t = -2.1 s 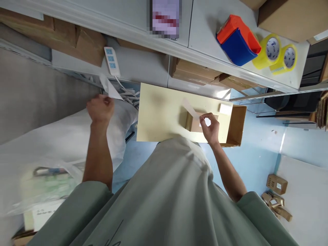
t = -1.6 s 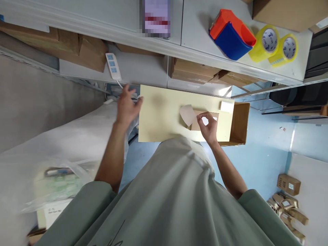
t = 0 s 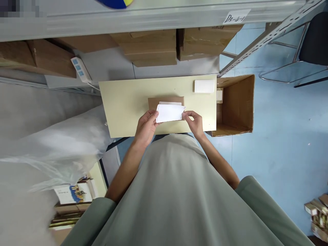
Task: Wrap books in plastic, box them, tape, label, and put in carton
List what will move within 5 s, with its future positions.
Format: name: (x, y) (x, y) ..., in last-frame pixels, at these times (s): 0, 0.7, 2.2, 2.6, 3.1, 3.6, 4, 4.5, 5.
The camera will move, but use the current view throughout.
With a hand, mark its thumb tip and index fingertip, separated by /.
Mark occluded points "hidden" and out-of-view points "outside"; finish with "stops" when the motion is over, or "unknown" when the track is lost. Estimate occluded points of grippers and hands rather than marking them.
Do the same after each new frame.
white adhesive label: (170, 113) (167, 118) (170, 108) (171, 108) (171, 108) (171, 108) (169, 107) (165, 107) (164, 109)
left hand: (159, 111)/(157, 114) (158, 117)/(156, 119) (159, 106)/(160, 107) (159, 106)/(160, 107) (160, 106)/(161, 108) (160, 107)/(161, 108) (159, 106)/(161, 108) (159, 107)/(160, 108) (160, 110)/(158, 109)
right hand: (183, 112)/(183, 116) (179, 117)/(181, 121) (182, 108)/(182, 111) (182, 108)/(182, 111) (182, 101)/(183, 104) (179, 114)/(181, 114) (170, 104)/(171, 107) (163, 107)/(165, 111) (158, 102)/(165, 110)

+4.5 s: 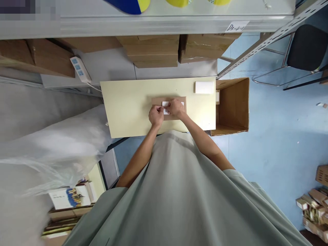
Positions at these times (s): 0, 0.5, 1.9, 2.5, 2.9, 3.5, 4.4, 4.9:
white adhesive label: (167, 107) (166, 108) (178, 118) (196, 130) (237, 121) (246, 116) hidden hidden
small cardboard box: (169, 108) (169, 108) (175, 119) (191, 130) (229, 124) (236, 118) (216, 113) (212, 111)
left hand: (162, 107)/(163, 108) (162, 109)/(161, 109) (171, 124)/(162, 122) (189, 138)/(183, 138) (227, 133)/(220, 128) (238, 119)/(236, 112) (218, 111)/(217, 105) (213, 111)/(214, 106)
right hand: (165, 107)/(168, 111) (161, 102)/(167, 110) (187, 122)/(192, 117) (205, 135)/(205, 130) (243, 129)/(239, 129) (246, 125)/(245, 125) (220, 116)/(220, 117) (212, 114)/(211, 114)

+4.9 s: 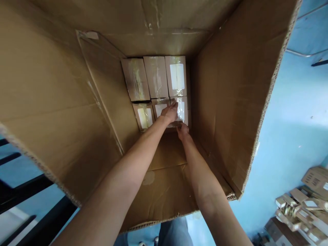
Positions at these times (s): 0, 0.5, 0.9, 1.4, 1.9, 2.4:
left hand: (176, 115)/(179, 103) (170, 157)/(174, 142) unknown
right hand: (176, 119)/(175, 119) (179, 151)/(179, 151) unknown

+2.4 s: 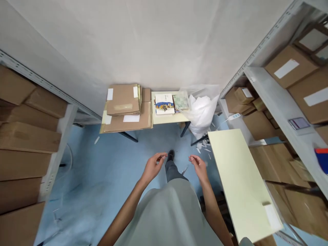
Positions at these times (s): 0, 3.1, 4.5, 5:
left hand: (166, 156)/(168, 155) (158, 111)/(157, 109) (179, 110)/(176, 108) (178, 105)/(178, 106)
right hand: (191, 156)/(190, 156) (163, 112)/(170, 110) (185, 109)/(184, 110) (186, 108)/(185, 111)

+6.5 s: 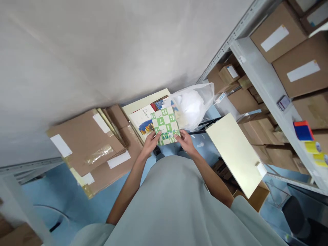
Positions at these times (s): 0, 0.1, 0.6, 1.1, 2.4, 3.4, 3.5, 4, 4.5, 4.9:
green checkered book: (166, 126) (176, 125) (229, 137) (240, 151) (259, 132) (272, 149) (272, 151) (263, 147) (261, 149) (268, 150)
left hand: (161, 131)/(164, 131) (171, 130)/(172, 130) (228, 137)/(222, 135) (239, 147)/(239, 149) (258, 133)/(250, 134) (272, 142)/(263, 144) (274, 145)/(265, 146) (269, 151)/(260, 150) (262, 147)/(252, 139) (272, 147)/(261, 144)
right hand: (174, 134)/(176, 134) (183, 136)/(184, 136) (228, 146)/(226, 143) (244, 154)/(242, 148) (265, 136)/(257, 138) (282, 155)/(272, 154) (283, 157)/(272, 156) (270, 152)/(261, 148) (277, 155)/(265, 150) (283, 158)/(270, 152)

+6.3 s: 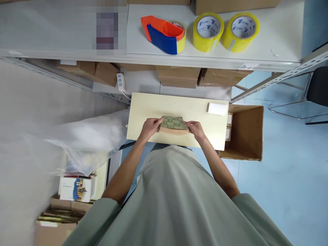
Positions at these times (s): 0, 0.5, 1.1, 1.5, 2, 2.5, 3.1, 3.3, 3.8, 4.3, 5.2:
green checkered book: (173, 125) (161, 127) (139, 118) (135, 113) (132, 114) stops
large translucent plastic bag: (87, 140) (87, 140) (87, 140) (87, 140) (87, 140) (86, 146) (74, 152) (59, 156) (48, 160) (38, 164) (32, 167)
white plastic wrapping sheet: hidden hidden hidden hidden hidden hidden (84, 141) (84, 141) (81, 139) (36, 161) (8, 167)
left hand: (164, 119)/(162, 126) (154, 124)/(152, 122) (132, 119)/(134, 113) (132, 117)/(136, 112) (44, 144)/(57, 135) (73, 150)/(82, 144) (80, 139)/(78, 135) (83, 134)/(81, 128) (90, 136)/(94, 134) (47, 162)/(54, 164) (41, 161)/(49, 157)
right hand: (181, 121)/(185, 126) (167, 124)/(172, 124) (144, 117)/(148, 119) (139, 116)/(143, 115) (73, 131)/(83, 129) (61, 147)/(63, 139) (58, 146)/(56, 141) (30, 157)/(35, 151) (19, 164)/(28, 157) (5, 169)/(18, 163) outside/(23, 149)

